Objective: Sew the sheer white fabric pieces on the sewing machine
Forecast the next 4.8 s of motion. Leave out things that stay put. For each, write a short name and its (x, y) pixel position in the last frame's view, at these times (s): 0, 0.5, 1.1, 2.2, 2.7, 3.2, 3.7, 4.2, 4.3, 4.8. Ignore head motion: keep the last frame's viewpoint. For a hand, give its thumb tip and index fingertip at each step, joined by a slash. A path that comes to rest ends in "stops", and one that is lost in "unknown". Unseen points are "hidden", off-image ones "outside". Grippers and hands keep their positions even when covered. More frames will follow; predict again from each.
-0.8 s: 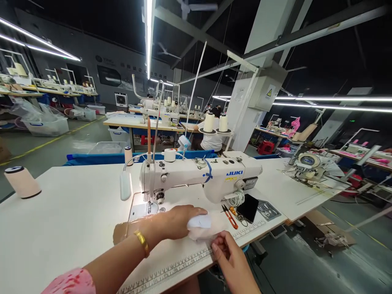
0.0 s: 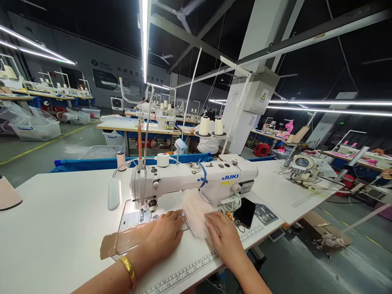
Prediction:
stack of pale peach sheer fabric pieces: (198, 212) (198, 220) stops
single sheer white fabric piece: hidden hidden (160, 269) (170, 285) outside (123, 268) (125, 267) (121, 265) (115, 265) (125, 269)
left hand: (179, 230)/(189, 221) (185, 230)/(187, 234) (161, 258)/(167, 241) unknown
right hand: (207, 224)/(202, 218) (205, 213)/(202, 216) (183, 240)/(178, 226) (183, 269)/(180, 266) (154, 246)/(156, 254) (142, 236)/(146, 243) (133, 236)/(140, 237) (137, 229)/(137, 240) (139, 226)/(137, 230) (133, 240)/(140, 243)

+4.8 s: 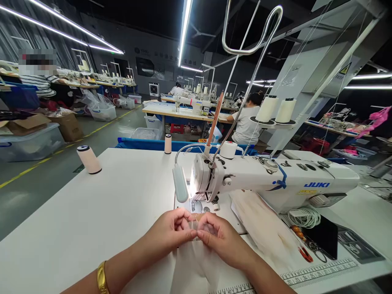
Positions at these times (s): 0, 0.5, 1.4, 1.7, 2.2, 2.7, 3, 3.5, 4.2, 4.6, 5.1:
single sheer white fabric piece: (195, 261) (193, 261) (195, 260) (195, 260) (195, 261) (195, 261) (196, 259) (196, 253) (197, 247) stops
left hand: (200, 233)/(195, 226) (199, 224)/(192, 236) (202, 225)/(192, 230) (201, 226)/(191, 227) (201, 226)/(191, 230) (201, 225)/(196, 226) (199, 222)/(191, 232) (190, 219)/(190, 230) (188, 225)/(191, 228) stops
right hand: (197, 230)/(203, 234) (198, 225)/(198, 224) (199, 224)/(203, 232) (199, 224)/(204, 233) (199, 224)/(203, 234) (200, 224)/(202, 232) (199, 222)/(203, 231) (198, 216)/(199, 221) (206, 218)/(195, 215) (206, 215)/(197, 212) (207, 214)/(197, 211)

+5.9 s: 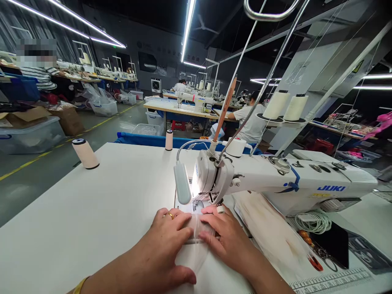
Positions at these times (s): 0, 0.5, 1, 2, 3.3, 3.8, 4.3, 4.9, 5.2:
single sheer white fabric piece: (195, 245) (196, 230) (193, 220) (198, 215) (195, 229) (195, 217) (196, 212) (196, 231) (197, 226)
left hand: (192, 271)/(191, 245) (187, 227)/(188, 234) (186, 223)/(195, 219) (193, 216)/(190, 230) unknown
right hand: (201, 234)/(199, 222) (204, 233)/(200, 233) (201, 222)/(201, 220) (209, 216)/(205, 223) (209, 231)/(199, 231) (208, 217)/(199, 216) (209, 212)/(202, 214) (209, 237)/(204, 243) (207, 232)/(200, 235)

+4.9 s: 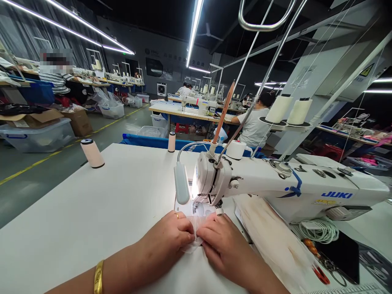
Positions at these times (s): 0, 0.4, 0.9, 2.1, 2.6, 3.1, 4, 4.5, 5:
single sheer white fabric piece: (195, 233) (196, 228) (197, 222) (195, 221) (195, 216) (195, 214) (193, 225) stops
left hand: (188, 237)/(192, 248) (185, 233)/(189, 243) (187, 225)/(191, 232) (183, 222)/(185, 235) (185, 217)/(186, 229) (184, 214)/(184, 225) (185, 224)/(181, 232) (187, 231)/(186, 238) (185, 225)/(194, 228)
right hand: (208, 240)/(203, 245) (206, 235)/(199, 237) (208, 229)/(198, 228) (208, 229)/(195, 225) (208, 224)/(196, 220) (206, 222)/(196, 216) (206, 232)/(194, 235) (208, 233)/(195, 233) (209, 230)/(195, 227)

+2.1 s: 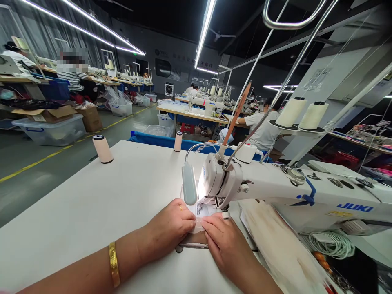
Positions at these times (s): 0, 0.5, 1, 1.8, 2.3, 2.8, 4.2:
left hand: (188, 223)/(189, 235) (189, 218)/(190, 230) (188, 214)/(188, 225) (190, 224)/(185, 233) (191, 232)/(190, 238) (189, 225)/(198, 230) (190, 217)/(191, 224)
right hand: (213, 231)/(200, 226) (212, 227)/(200, 221) (210, 225)/(200, 217) (211, 235)/(198, 237) (212, 235)/(199, 234) (213, 232)/(199, 228) (210, 225)/(199, 220)

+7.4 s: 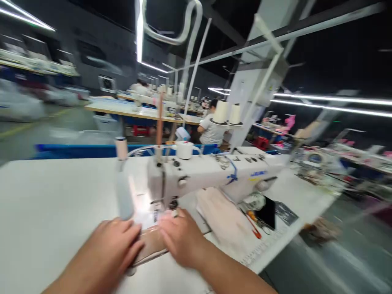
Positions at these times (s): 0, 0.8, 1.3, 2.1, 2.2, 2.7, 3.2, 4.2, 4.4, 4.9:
single sheer white fabric piece: (146, 222) (113, 283) outside outside (135, 293) (142, 290) stops
left hand: (140, 240)/(135, 249) (100, 244)/(103, 248) (112, 258)/(106, 263) (144, 251)/(137, 257) (143, 250)/(139, 261) (147, 250)/(151, 262) (149, 249)/(144, 254) (155, 243)/(154, 252) stops
right hand: (162, 234)/(159, 235) (157, 268)/(142, 281) (149, 275)/(132, 292) (149, 253)/(154, 261) (150, 254)/(155, 257) (149, 250)/(150, 249) (156, 243)/(157, 252) stops

